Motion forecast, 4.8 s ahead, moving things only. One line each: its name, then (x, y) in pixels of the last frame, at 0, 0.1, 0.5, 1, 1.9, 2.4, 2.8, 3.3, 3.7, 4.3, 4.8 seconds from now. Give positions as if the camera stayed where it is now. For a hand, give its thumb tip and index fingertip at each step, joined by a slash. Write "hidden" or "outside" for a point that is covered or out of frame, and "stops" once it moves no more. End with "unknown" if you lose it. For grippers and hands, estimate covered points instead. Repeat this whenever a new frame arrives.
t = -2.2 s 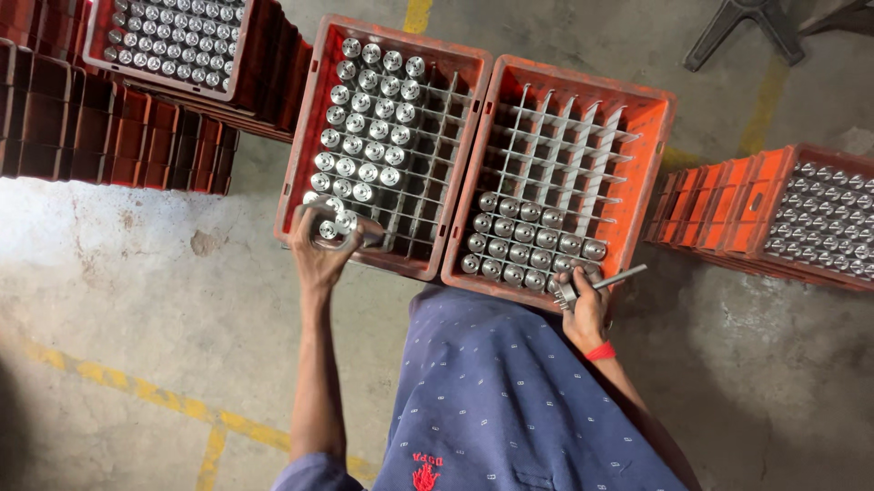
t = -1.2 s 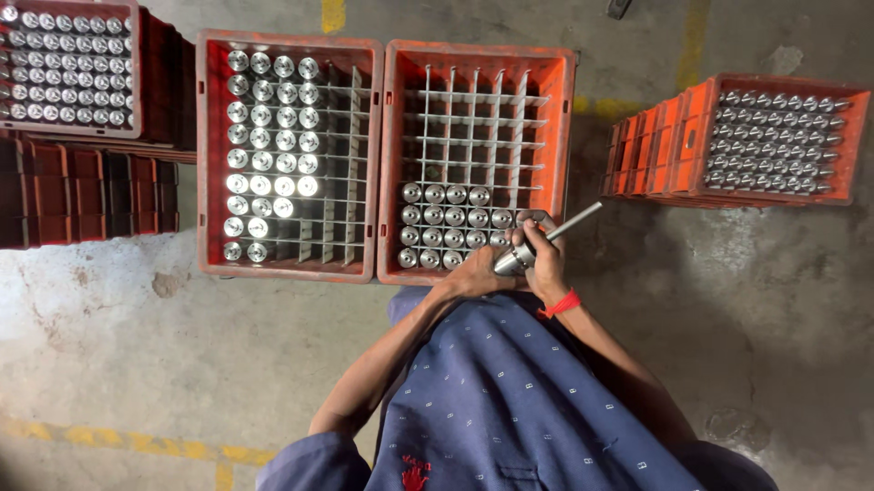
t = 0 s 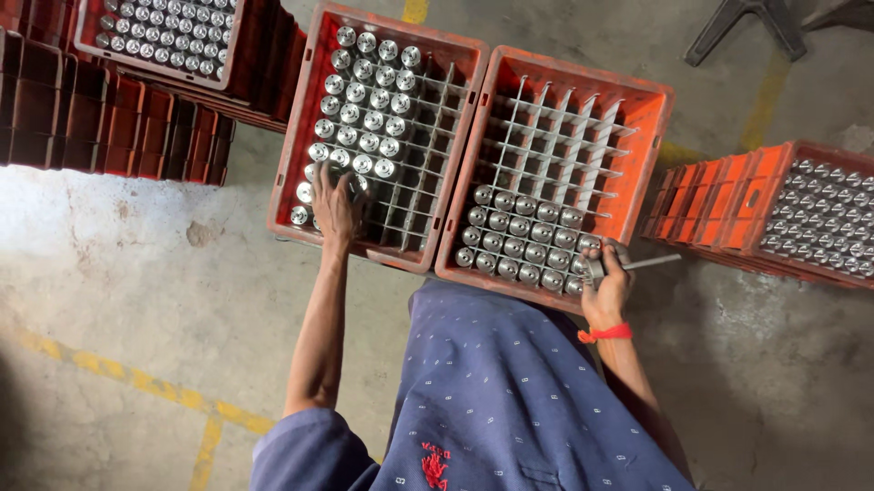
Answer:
metal gauge tool with long rod handle: (617, 267) (610, 266) (571, 264) (578, 269) (616, 282) (588, 279) (567, 249) (580, 260) (609, 265) (585, 270) (565, 252)
shiny metal cylinder: (358, 185) (357, 186) (439, 209) (547, 283) (597, 224) stops
shiny metal cylinder: (384, 168) (384, 168) (384, 168) (384, 168) (384, 168) (375, 174) (503, 255) (536, 278) (484, 175) stops
shiny metal cylinder: (362, 162) (362, 162) (362, 162) (362, 162) (362, 162) (362, 162) (362, 162) (362, 162) (362, 162) (364, 162) (484, 236)
left hand: (368, 189)/(350, 168) (367, 195)/(350, 174) (467, 218)/(458, 220) (547, 303)/(538, 279) (392, 202)/(387, 177) (386, 188)/(367, 167) (510, 265)/(509, 250) (542, 298)/(536, 270) (465, 198)/(484, 169) (374, 173)/(354, 156) (506, 243)/(498, 225)
right hand: (608, 248)/(606, 243) (600, 247)/(598, 242) (557, 248)/(554, 240) (558, 250)/(553, 247) (608, 263)/(606, 258) (577, 261)/(572, 255) (555, 232)/(555, 224) (571, 241)/(567, 238) (599, 244)/(596, 240) (577, 253)/(574, 248) (550, 234)/(546, 229)

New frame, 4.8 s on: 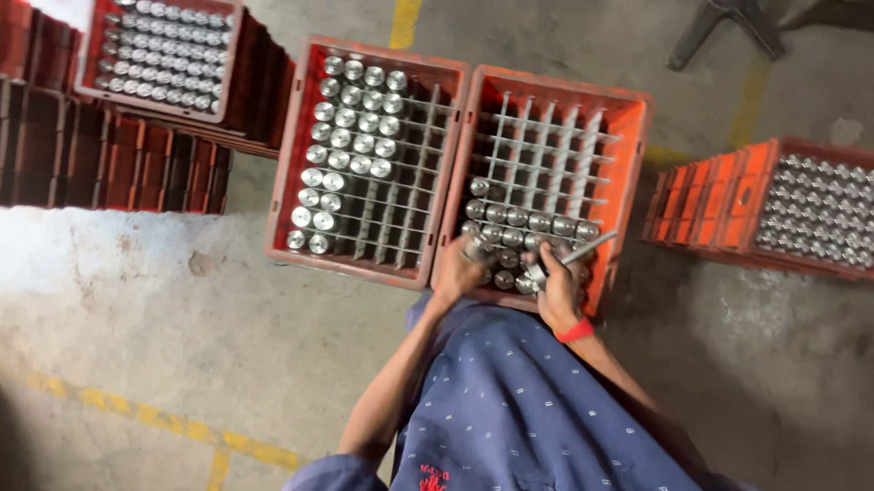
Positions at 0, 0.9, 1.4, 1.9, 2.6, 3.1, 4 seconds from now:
metal gauge tool with long rod handle: (560, 261) (634, 272) (633, 295) (548, 275) (548, 258) (560, 253) (596, 250)
shiny metal cylinder: (477, 250) (498, 227) (499, 192) stops
shiny metal cylinder: (381, 168) (381, 168) (381, 168) (384, 171) (486, 271) (520, 270) (524, 200)
left hand: (500, 255)/(491, 238) (494, 238)/(475, 213) (434, 216)/(436, 203) (398, 182)/(381, 157) (501, 284)/(491, 270) (532, 297)/(525, 276) (375, 178)/(352, 155)
right hand: (544, 244)/(539, 240) (623, 252)/(618, 247) (635, 270)/(619, 265) (534, 257)/(517, 275) (536, 242)/(524, 252) (551, 234)/(540, 248) (619, 229)/(594, 235)

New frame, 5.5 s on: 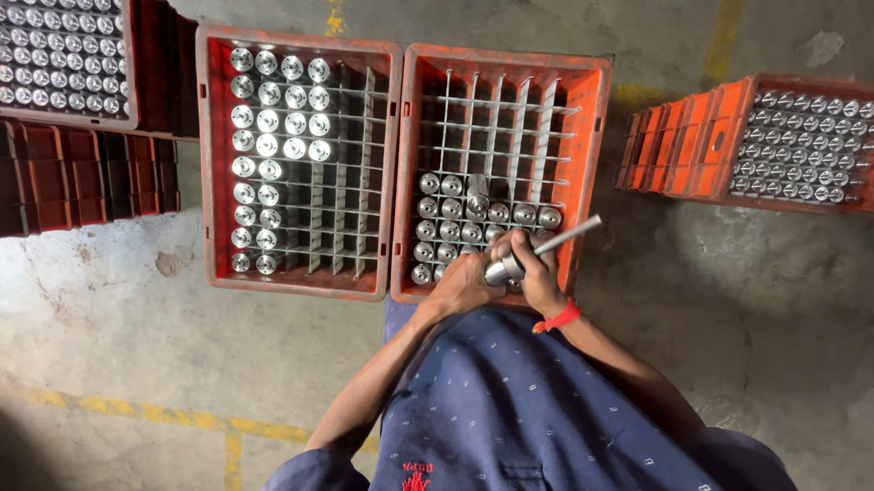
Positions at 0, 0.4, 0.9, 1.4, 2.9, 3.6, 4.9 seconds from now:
metal gauge tool with long rod handle: (541, 250) (572, 214) (534, 203) (566, 202) (591, 211) (592, 231) (528, 236)
shiny metal cylinder: (500, 270) (432, 159) stops
shiny metal cylinder: (318, 150) (318, 150) (321, 146) (290, 165) (466, 207) (457, 154) (457, 154)
shiny metal cylinder: (294, 149) (294, 149) (294, 149) (294, 149) (294, 149) (294, 143) (492, 266)
left hand: (504, 291)/(502, 268) (424, 190)/(426, 143) (343, 158)/(314, 135) (327, 172)/(320, 149) (478, 223)/(453, 193) (319, 146)/(293, 125) (506, 288)/(500, 263)
right hand: (522, 232)/(507, 252) (560, 193)/(540, 214) (477, 208)/(480, 168) (547, 180)/(537, 183) (570, 188)/(571, 179) (616, 201)/(593, 212) (504, 224)/(501, 215)

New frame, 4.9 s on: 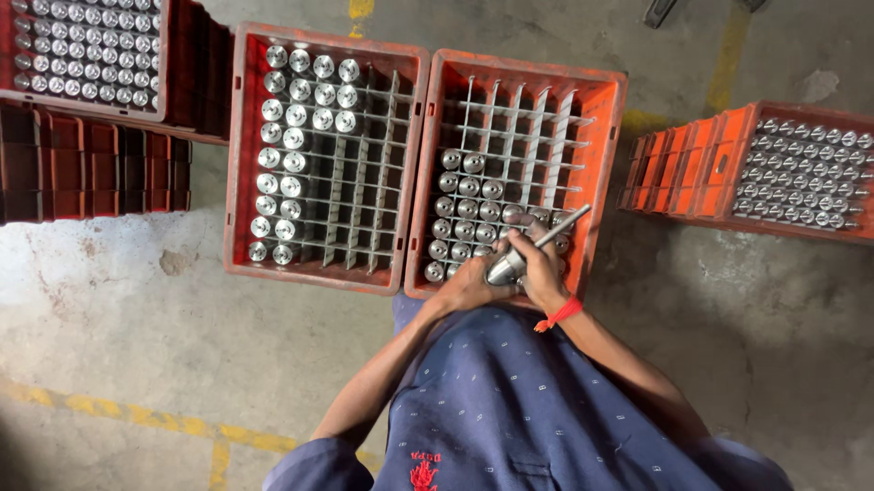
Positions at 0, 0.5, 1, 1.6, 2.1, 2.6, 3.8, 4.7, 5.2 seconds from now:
metal gauge tool with long rod handle: (538, 244) (592, 231) (566, 247) (532, 237) (531, 245) (573, 228) (534, 227) (584, 212) (575, 248)
shiny metal cylinder: (503, 270) (485, 169) (497, 163) stops
shiny metal cylinder: (345, 121) (345, 121) (346, 117) (462, 238) (497, 271) (454, 135) stops
shiny metal cylinder: (322, 119) (322, 119) (322, 119) (322, 119) (322, 119) (322, 119) (476, 244) (460, 106) (458, 109)
left hand: (514, 294)/(508, 270) (475, 190)/(497, 165) (365, 120)/(343, 102) (480, 245)/(475, 223) (508, 299)/(506, 278) (452, 153)/(460, 134) (479, 250)/(476, 227) (458, 122)/(459, 89) (361, 101)/(337, 74)
right hand: (514, 232)/(511, 223) (573, 213)/(573, 204) (552, 230)/(536, 242) (510, 223)/(508, 216) (507, 234)/(506, 226) (554, 210)/(554, 203) (513, 213)/(512, 204) (568, 192)/(568, 184) (553, 232)/(553, 224)

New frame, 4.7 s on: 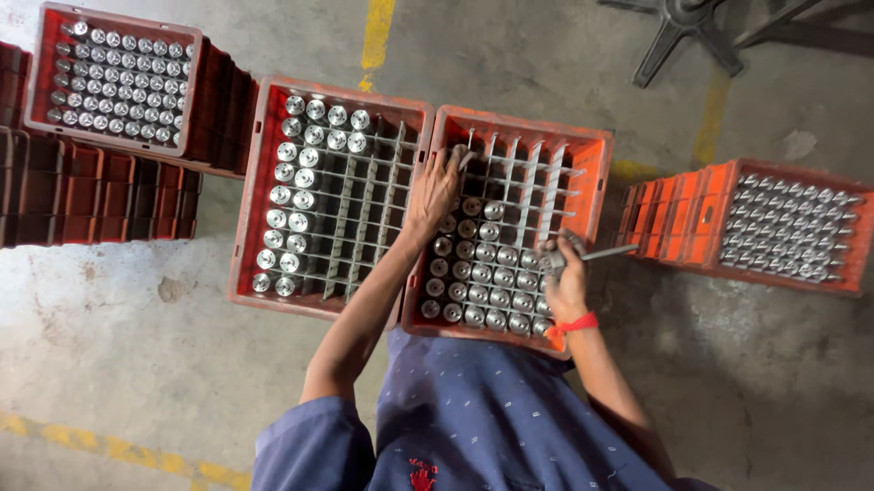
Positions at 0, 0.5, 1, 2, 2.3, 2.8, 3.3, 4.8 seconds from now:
metal gauge tool with long rod handle: (576, 258) (568, 291) (551, 295) (581, 270) (560, 277) (562, 298) (542, 291) (575, 297)
shiny metal cylinder: (356, 142) (357, 142) (349, 188) (469, 219) (460, 136) stops
shiny metal cylinder: (336, 139) (336, 139) (336, 139) (336, 139) (336, 139) (337, 140) (386, 207) (478, 185)
left hand: (458, 170)/(460, 141) (369, 148)/(349, 123) (378, 198)/(376, 184) (479, 219)/(466, 196) (443, 168)/(459, 134) (360, 140)/(333, 121) (420, 215)/(412, 214) (370, 149)/(364, 115)
right hand: (560, 238)/(561, 231) (547, 275)/(547, 268) (531, 283)/(529, 274) (563, 251)/(563, 244) (543, 262)/(543, 253) (543, 282)/(543, 274) (521, 281)/(519, 273) (556, 280)/(559, 274)

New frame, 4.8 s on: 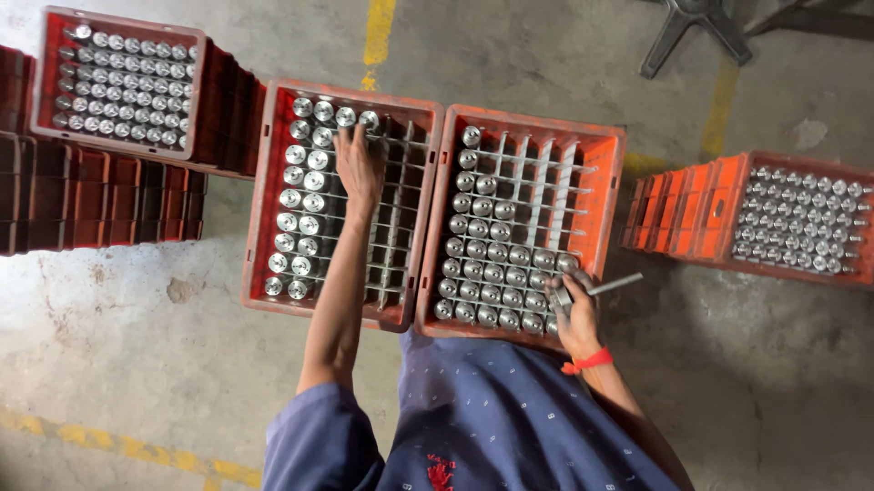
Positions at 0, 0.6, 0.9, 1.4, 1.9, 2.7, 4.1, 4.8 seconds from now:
metal gauge tool with long rod handle: (584, 293) (578, 312) (547, 282) (540, 290) (597, 270) (583, 304) (606, 274) (586, 291)
shiny metal cylinder: (369, 120) (350, 142) (459, 253) (508, 314) (487, 167) stops
shiny metal cylinder: (345, 116) (345, 116) (345, 116) (345, 116) (345, 116) (351, 119) (485, 205) (504, 136)
left hand: (377, 148)/(370, 114) (369, 152)/(343, 133) (477, 261)/(475, 243) (512, 338)/(513, 325) (472, 183)/(493, 151) (366, 116)/(339, 92) (496, 215)/(474, 189) (347, 282)/(339, 257)
right hand: (565, 277)/(569, 271) (559, 296)/(557, 287) (527, 268)/(523, 257) (513, 280)/(508, 271) (581, 250)/(582, 242) (564, 290)/(565, 284) (588, 255)/(589, 247) (600, 262)/(584, 273)

